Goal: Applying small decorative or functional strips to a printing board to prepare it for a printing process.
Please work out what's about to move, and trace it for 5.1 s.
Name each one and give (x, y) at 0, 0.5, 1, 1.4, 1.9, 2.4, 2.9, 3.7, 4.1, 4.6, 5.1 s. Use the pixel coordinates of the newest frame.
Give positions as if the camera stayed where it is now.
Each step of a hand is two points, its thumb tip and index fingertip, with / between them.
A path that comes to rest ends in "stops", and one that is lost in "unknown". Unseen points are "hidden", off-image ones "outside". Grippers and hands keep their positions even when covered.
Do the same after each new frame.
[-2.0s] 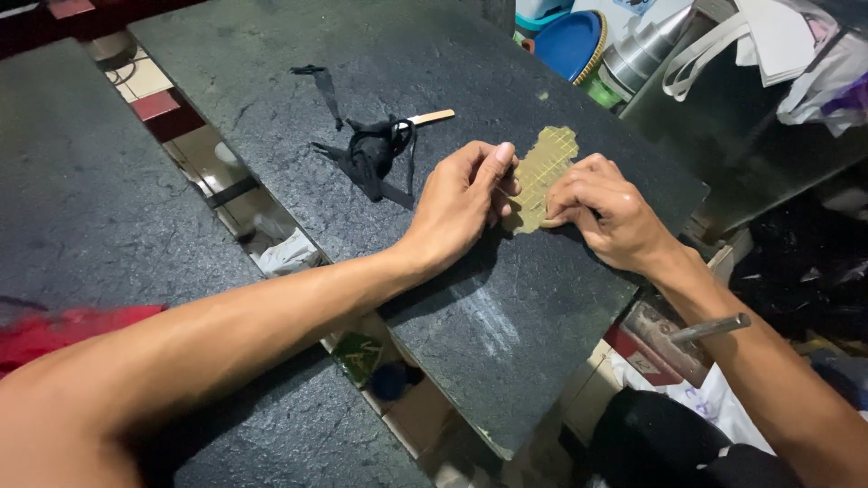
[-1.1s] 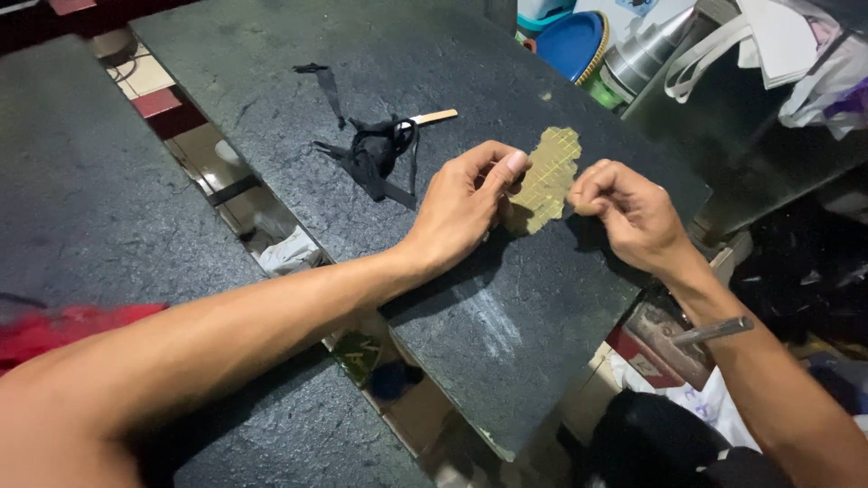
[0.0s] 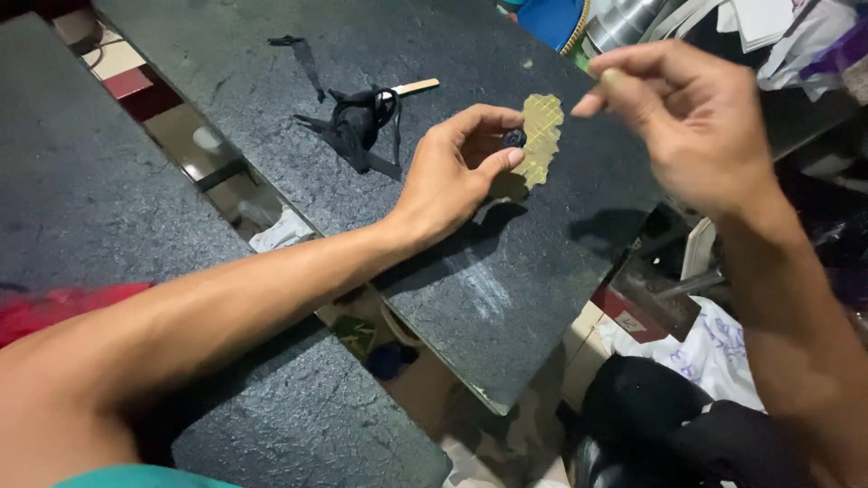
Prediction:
small black lump: (514, 138) (520, 141) (521, 160) hidden hidden hidden hidden hidden hidden hidden hidden
left hand: (521, 154)/(523, 125) (540, 189)/(533, 125) (520, 170)/(543, 149) (521, 156)/(535, 143) (509, 135)/(522, 137) (529, 136)/(500, 179) (501, 140)/(518, 119) (497, 138)/(517, 125) (508, 139)/(520, 135) (527, 149)/(526, 143) (526, 147)/(523, 140)
right hand: (601, 87)/(589, 75) (578, 116)/(555, 122) (599, 96)/(548, 131) (603, 89)/(556, 128) (656, 64)/(631, 75) (591, 103)/(587, 102) (556, 97)/(559, 94) (563, 99)/(567, 103) (572, 86)/(572, 101) (560, 96)/(567, 105) (571, 86)/(574, 104)

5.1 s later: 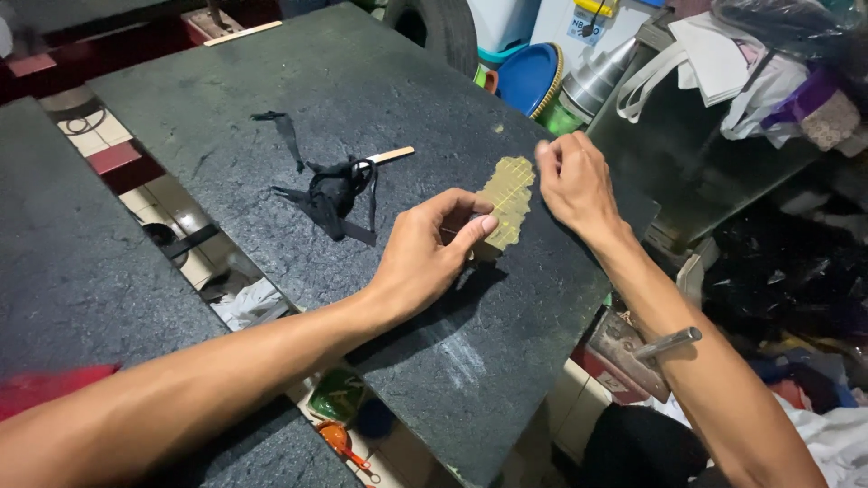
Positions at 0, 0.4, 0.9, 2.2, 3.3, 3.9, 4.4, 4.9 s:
right hand: (540, 150)/(546, 165) (532, 156)/(538, 165) (542, 154)/(543, 167) (527, 148)/(550, 171) (515, 152)/(535, 168) (528, 143)/(554, 181) (520, 147)/(530, 156) (528, 144)/(549, 168)

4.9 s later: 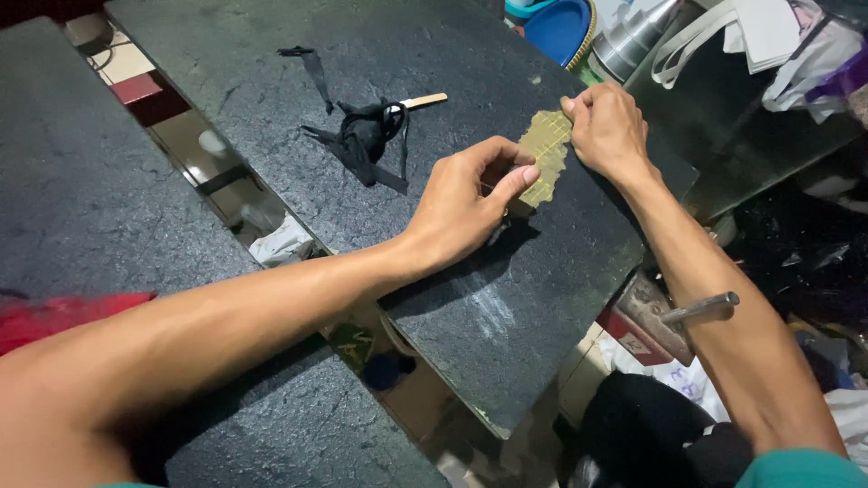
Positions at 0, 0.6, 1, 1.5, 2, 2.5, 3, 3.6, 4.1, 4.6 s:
left hand: (535, 170)/(534, 169) (537, 169)/(537, 170) (536, 170)/(536, 172) (535, 170)/(535, 171) (536, 171)/(534, 174) (536, 171)/(535, 175) (536, 170)/(533, 175) (567, 196)/(521, 226) (584, 287)/(542, 286) (584, 288)/(544, 288)
right hand: (567, 99)/(587, 126) (559, 97)/(569, 107) (565, 97)/(575, 121) (574, 99)/(587, 138) (581, 85)/(588, 108) (566, 97)/(589, 139) (574, 95)/(586, 118) (570, 98)/(581, 123) (577, 97)/(598, 138) (574, 94)/(588, 97)

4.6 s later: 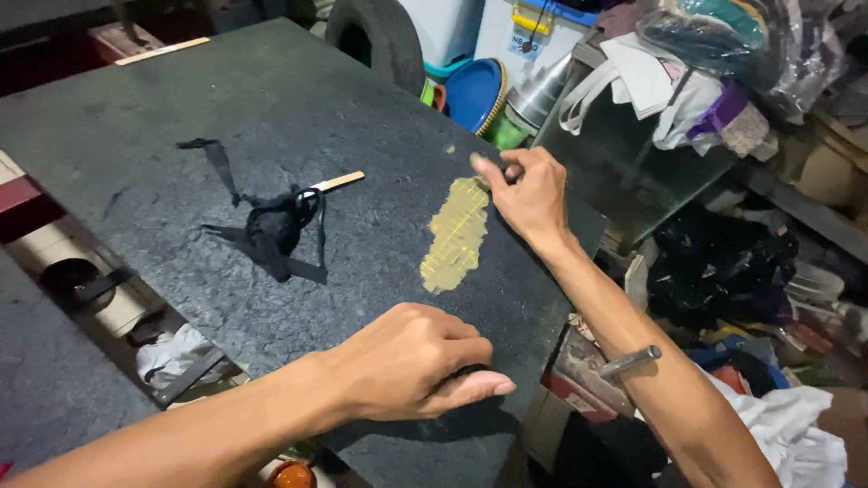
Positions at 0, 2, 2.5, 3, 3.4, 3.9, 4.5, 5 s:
right hand: (482, 165)/(497, 164) (488, 168)/(500, 179) (513, 130)/(530, 156) (490, 164)/(507, 189) (492, 162)/(501, 182) (482, 179)/(492, 178) (490, 174)/(504, 187) (505, 165)/(495, 173)

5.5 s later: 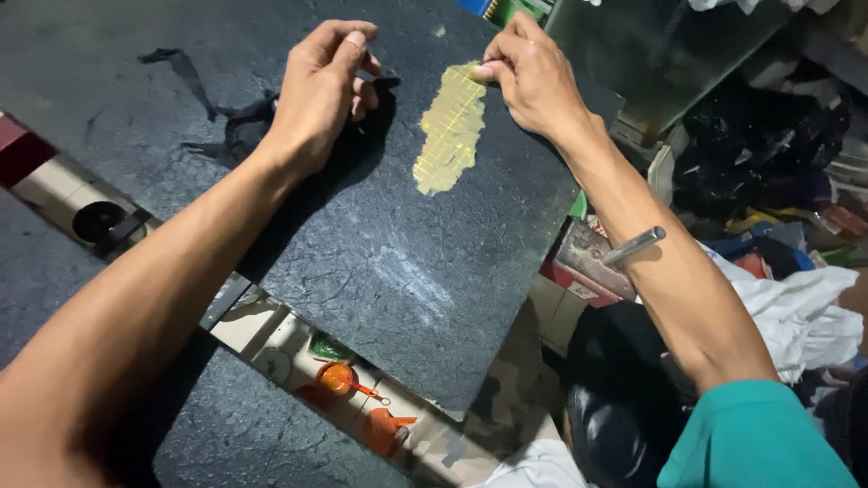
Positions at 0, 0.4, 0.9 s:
left hand: (358, 36)/(378, 33) (359, 35)/(381, 32) (348, 20)/(382, 36)
right hand: (479, 63)/(494, 69) (484, 60)/(499, 69) (502, 42)/(516, 70)

